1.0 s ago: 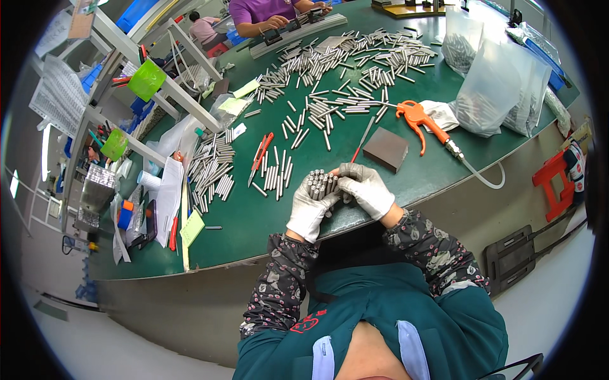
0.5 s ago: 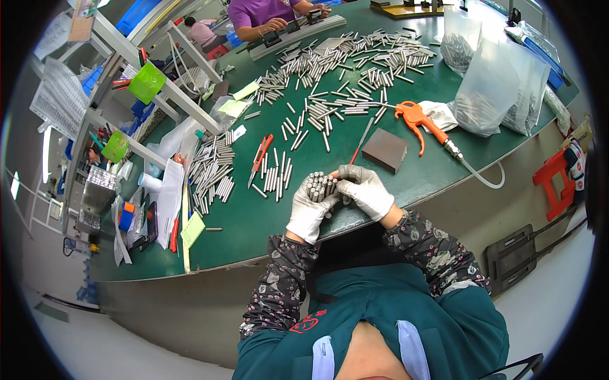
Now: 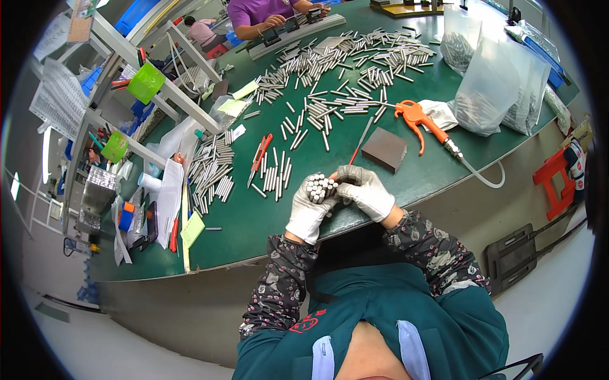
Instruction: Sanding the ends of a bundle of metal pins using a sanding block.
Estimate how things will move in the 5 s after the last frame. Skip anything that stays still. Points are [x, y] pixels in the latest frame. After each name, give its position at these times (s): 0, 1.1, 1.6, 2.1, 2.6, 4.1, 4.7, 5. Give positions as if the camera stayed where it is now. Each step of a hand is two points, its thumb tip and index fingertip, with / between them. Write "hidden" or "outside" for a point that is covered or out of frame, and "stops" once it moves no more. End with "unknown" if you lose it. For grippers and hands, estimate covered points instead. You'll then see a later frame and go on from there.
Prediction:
bundle of metal pins: [321, 187] [321, 189] [322, 189] [326, 185] [323, 186] [321, 191] [329, 191] [345, 172]
brown sanding block: [384, 149] [384, 149] [384, 149] [379, 147] [350, 154] [392, 146] stops
left hand: [339, 198]/[325, 175] [340, 201]/[329, 179] [340, 200]/[331, 179] [342, 195]/[334, 178] [340, 198]/[330, 177] [341, 198]/[333, 181] [348, 210]/[337, 170] [302, 186]/[293, 169]
right hand: [339, 187]/[330, 178] [335, 181]/[336, 176] [338, 178]/[339, 174] [379, 169]/[378, 140] [363, 171]/[352, 144] [327, 170]/[324, 175] [323, 178]/[328, 175] [342, 182]/[346, 177]

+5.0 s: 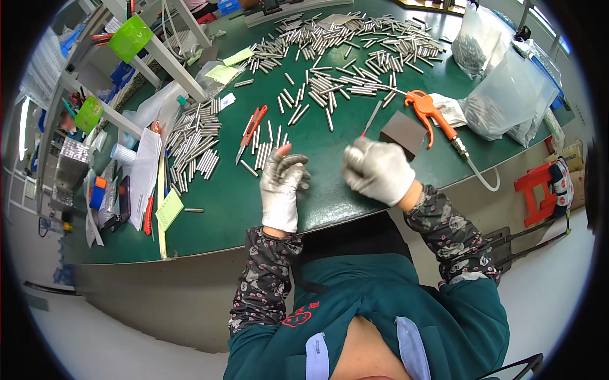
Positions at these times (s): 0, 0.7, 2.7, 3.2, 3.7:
bundle of metal pins: [354, 158] [383, 221] [380, 247] [382, 250] [384, 251]
left hand: [303, 168]/[292, 147] [301, 173]/[296, 156] [289, 171]/[283, 157] stops
right hand: [349, 168]/[355, 162] [375, 193]/[373, 206] [377, 237]/[374, 243] stops

